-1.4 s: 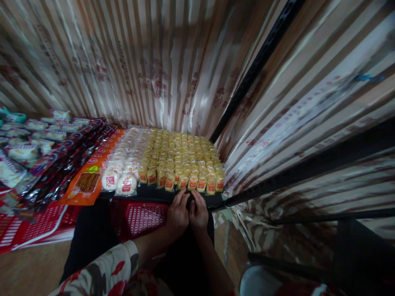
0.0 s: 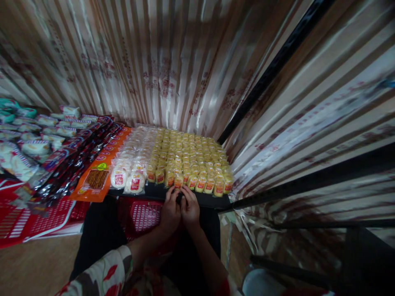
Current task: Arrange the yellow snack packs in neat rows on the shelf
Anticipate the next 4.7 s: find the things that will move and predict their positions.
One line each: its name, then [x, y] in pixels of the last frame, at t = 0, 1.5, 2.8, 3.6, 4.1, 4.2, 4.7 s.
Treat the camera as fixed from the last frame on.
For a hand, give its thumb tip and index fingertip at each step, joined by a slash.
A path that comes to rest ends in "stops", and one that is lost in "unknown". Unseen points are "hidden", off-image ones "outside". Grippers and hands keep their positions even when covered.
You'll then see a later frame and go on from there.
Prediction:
right hand: [184, 197]/[179, 189] [187, 195]/[187, 183] [217, 199]/[219, 191] [215, 198]/[219, 188] [216, 198]/[218, 189] [217, 198]/[218, 189] [187, 194]/[183, 184]

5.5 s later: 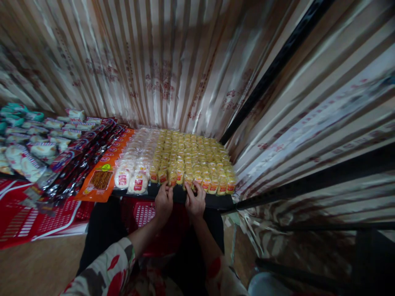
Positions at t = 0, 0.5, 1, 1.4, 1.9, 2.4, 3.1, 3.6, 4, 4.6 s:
left hand: [170, 188]/[169, 182] [171, 185]/[169, 182] [177, 186]/[176, 182] [177, 185]/[176, 183] [178, 185]/[176, 183] [169, 187]/[167, 183] [160, 178]/[159, 175] [163, 173]/[165, 168] [165, 176]/[167, 169] [175, 177]/[175, 161]

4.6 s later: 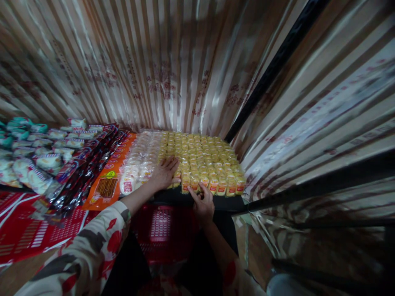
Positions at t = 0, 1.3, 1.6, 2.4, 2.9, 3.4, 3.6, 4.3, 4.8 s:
left hand: [181, 181]/[180, 164] [181, 178]/[178, 159] [179, 177]/[180, 161] [179, 180]/[180, 163] [179, 181]/[180, 161] [164, 182]/[154, 164] [165, 189]/[155, 172] [175, 182]/[168, 168] [179, 175]/[174, 157]

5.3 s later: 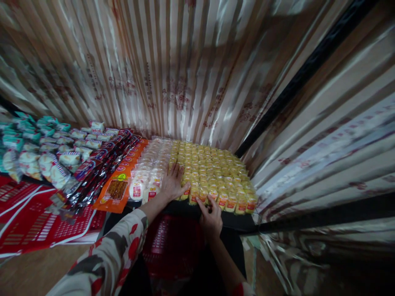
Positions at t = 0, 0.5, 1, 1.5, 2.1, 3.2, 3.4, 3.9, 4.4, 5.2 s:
left hand: [187, 184]/[183, 169] [187, 175]/[181, 162] [190, 173]/[186, 162] [196, 174]/[194, 163] [202, 176]/[200, 165] [216, 180]/[213, 169] [217, 182]/[214, 173] [199, 202]/[203, 190] [173, 221]/[179, 210] [173, 209]/[179, 193]

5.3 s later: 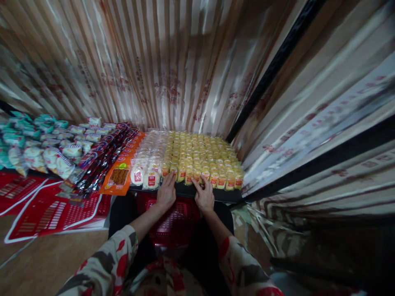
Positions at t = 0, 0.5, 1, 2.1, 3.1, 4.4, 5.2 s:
white round cake pack with red label: [152, 179] [152, 179] [152, 179] [152, 179] [152, 179] [153, 173] [152, 171]
left hand: [172, 188]/[177, 175] [174, 191]/[181, 180] [168, 181]/[168, 168] [173, 201]/[180, 192] [169, 199]/[176, 190] [146, 190]/[150, 177] [146, 187]/[149, 174]
right hand: [201, 189]/[192, 178] [201, 189]/[192, 178] [201, 189]/[192, 179] [201, 191]/[193, 179] [201, 186]/[194, 176] [156, 183]/[158, 176] [154, 179]/[154, 170]

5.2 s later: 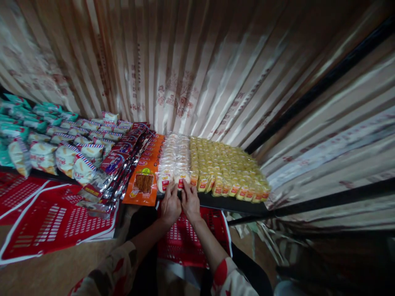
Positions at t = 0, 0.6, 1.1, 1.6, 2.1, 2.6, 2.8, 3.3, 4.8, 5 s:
flat orange snack packet: [142, 184] [142, 184] [142, 184] [142, 184] [142, 184] [142, 184] [142, 184] [142, 184] [139, 179] [136, 174]
left hand: [175, 198]/[178, 184] [176, 198]/[179, 184] [166, 197]/[162, 181] [166, 189]/[167, 177] [167, 183]/[164, 172] [166, 183]/[162, 171] [165, 183]/[162, 171] [165, 183]/[162, 171] [154, 188]/[155, 176] [150, 187]/[152, 174]
right hand: [184, 191]/[183, 180] [187, 190]/[185, 179] [186, 189]/[184, 178] [184, 189]/[184, 178] [182, 187]/[185, 178] [182, 187]/[186, 179] [183, 189]/[185, 180] [179, 183]/[177, 177] [145, 170]/[144, 161] [145, 166]/[144, 157]

